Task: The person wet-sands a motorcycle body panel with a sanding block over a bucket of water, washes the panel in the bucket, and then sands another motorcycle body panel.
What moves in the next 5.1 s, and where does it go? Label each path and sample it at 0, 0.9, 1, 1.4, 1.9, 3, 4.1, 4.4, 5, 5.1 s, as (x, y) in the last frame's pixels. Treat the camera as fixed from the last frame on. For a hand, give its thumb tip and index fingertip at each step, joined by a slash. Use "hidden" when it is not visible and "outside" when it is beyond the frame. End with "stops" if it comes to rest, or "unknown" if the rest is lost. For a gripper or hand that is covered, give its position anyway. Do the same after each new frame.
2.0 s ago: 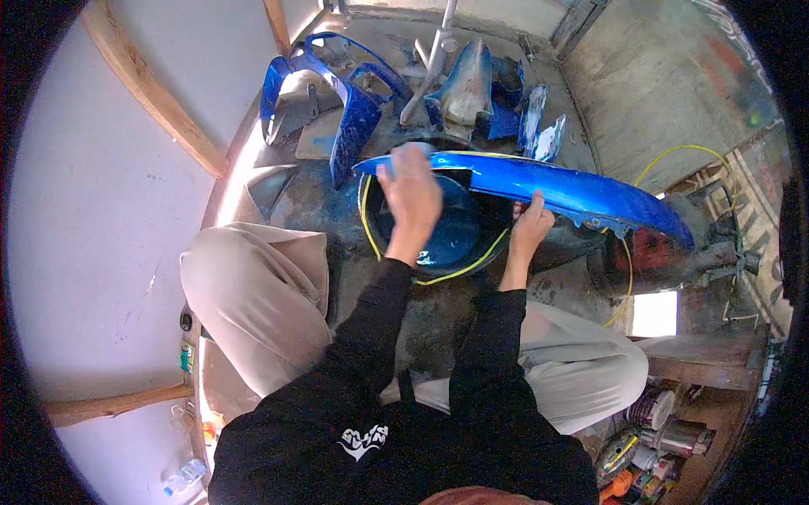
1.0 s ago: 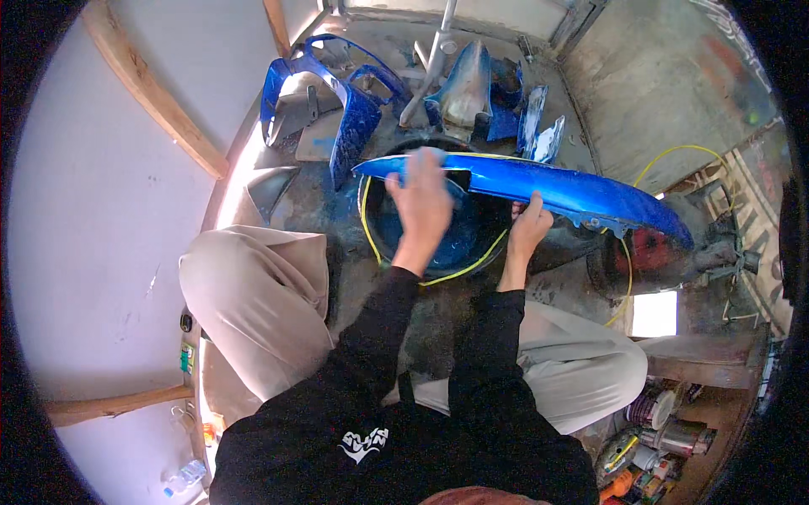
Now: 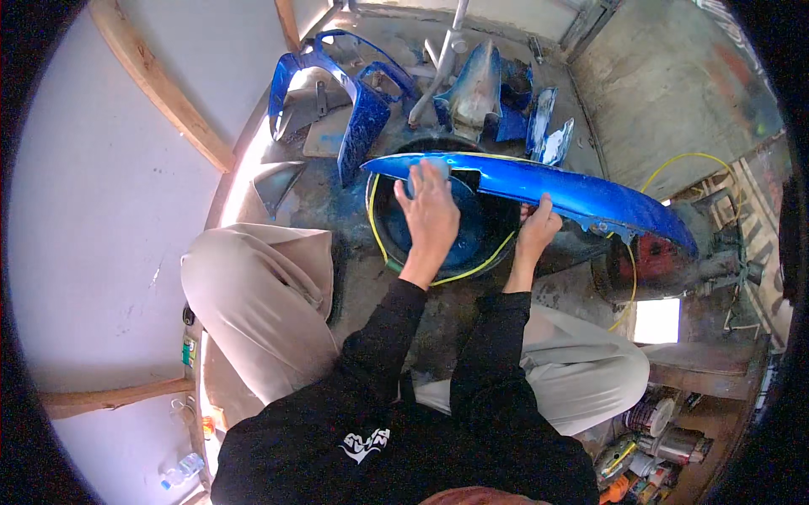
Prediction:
small grey-blue sanding block: (434, 167) (392, 153) (457, 156) (384, 152) (369, 156) (399, 152) (441, 154) (420, 150) (445, 153) (481, 165)
left hand: (437, 180)/(427, 159) (410, 161)/(407, 147) (470, 173)/(468, 154) (401, 160)/(396, 146) (379, 166)/(373, 150) (410, 164)/(409, 147) (450, 171)/(452, 150) (431, 164)/(433, 145) (451, 171)/(451, 150) (475, 181)/(480, 158)

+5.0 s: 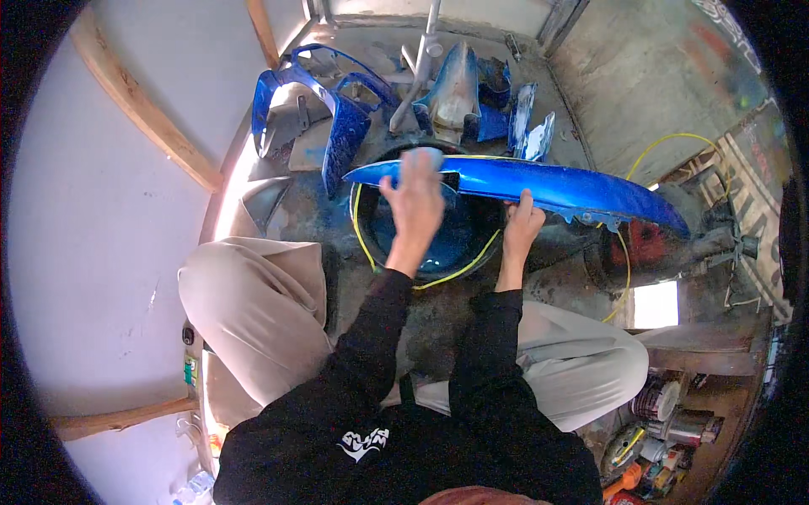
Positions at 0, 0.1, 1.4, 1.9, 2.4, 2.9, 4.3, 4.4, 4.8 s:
small grey-blue sanding block: (425, 158) (461, 166) (394, 156) (387, 156) (390, 156) (386, 155) (383, 155) (382, 156) (390, 155)
left hand: (432, 175)/(430, 154) (456, 182)/(459, 159) (405, 166)/(403, 150) (393, 164)/(388, 149) (399, 163)/(400, 148) (395, 161)/(394, 147) (396, 162)/(395, 145) (395, 162)/(393, 144) (402, 166)/(402, 151)

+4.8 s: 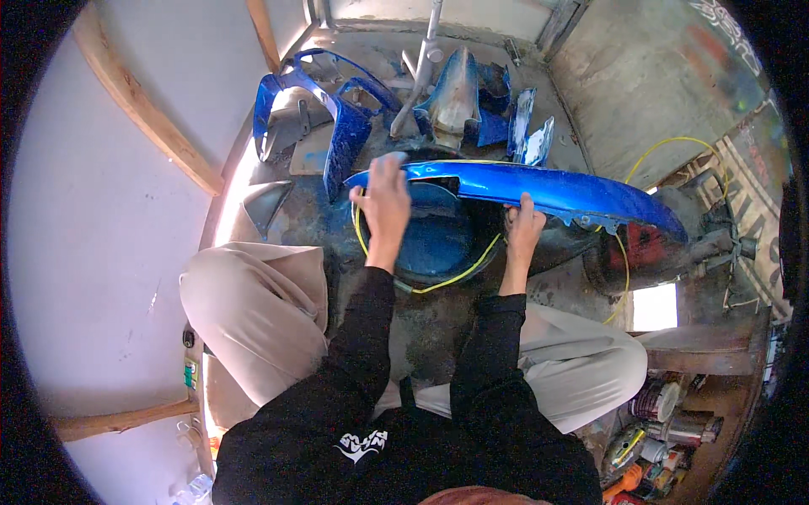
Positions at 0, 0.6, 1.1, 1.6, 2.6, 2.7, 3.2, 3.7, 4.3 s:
small grey-blue sanding block: (392, 160) (404, 163) (422, 163) (443, 166) (450, 167) (428, 161) (458, 168) (486, 176) (490, 176)
left hand: (403, 171)/(404, 156) (415, 171)/(413, 154) (430, 175)/(430, 157) (451, 179)/(447, 161) (448, 180)/(449, 162) (435, 175)/(434, 157) (457, 180)/(461, 165) (482, 191)/(486, 171) (485, 192)/(490, 173)

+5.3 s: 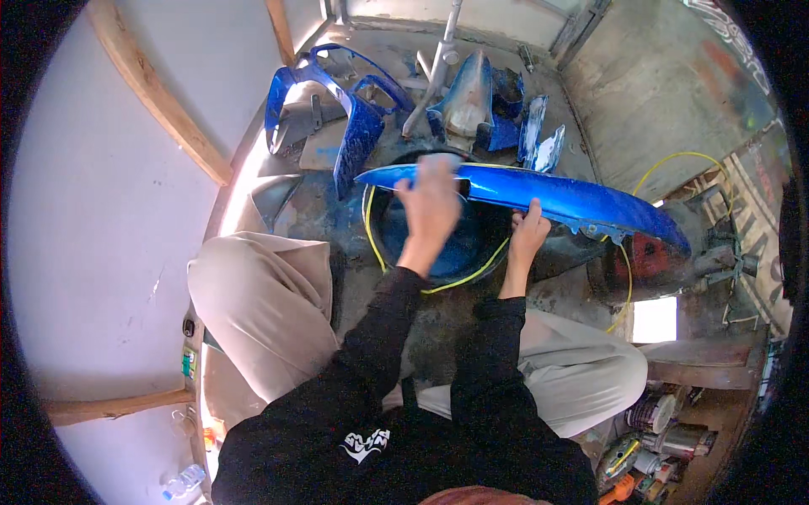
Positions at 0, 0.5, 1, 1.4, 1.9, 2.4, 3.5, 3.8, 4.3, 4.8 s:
small grey-blue sanding block: (441, 163) (379, 164) (381, 165) (491, 183) (494, 185) (431, 175) (487, 187) (376, 166) (401, 160) (445, 166)
left hand: (452, 179)/(454, 163) (398, 169)/(396, 154) (394, 169)/(395, 159) (486, 194)/(493, 178) (488, 196)/(490, 179) (437, 190)/(429, 171) (487, 205)/(484, 182) (392, 174)/(385, 160) (412, 173)/(413, 157) (449, 183)/(452, 165)

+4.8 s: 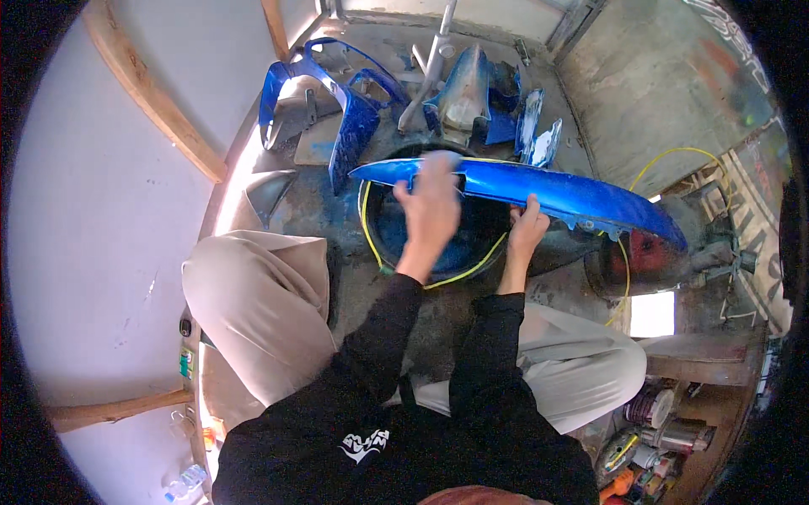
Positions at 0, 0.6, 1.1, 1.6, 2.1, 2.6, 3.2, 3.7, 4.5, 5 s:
small grey-blue sanding block: (442, 160) (474, 170) (512, 184) (506, 177) (445, 157) (403, 157) (430, 160) (397, 157) (495, 182) (503, 187)
left hand: (446, 178)/(449, 159) (474, 189)/(478, 169) (502, 202)/(512, 183) (499, 191)/(506, 172) (456, 176)/(457, 158) (421, 174)/(416, 154) (442, 180)/(436, 161) (414, 171)/(408, 154) (487, 199)/(488, 177) (495, 203)/(500, 182)

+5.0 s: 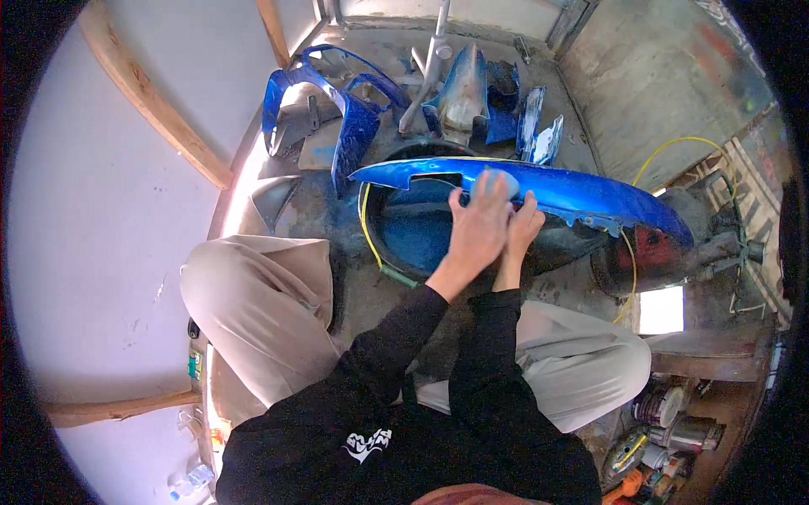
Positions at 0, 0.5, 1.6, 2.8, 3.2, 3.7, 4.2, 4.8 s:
small grey-blue sanding block: (501, 184) (461, 167) (422, 172) (412, 160) (449, 167) (473, 168) (460, 167) (449, 168)
left hand: (494, 200)/(497, 179) (464, 184)/(464, 162) (429, 188)/(419, 164) (420, 176)/(415, 155) (452, 184)/(448, 162) (471, 181)/(474, 164) (459, 182)/(459, 163) (451, 185)/(448, 164)

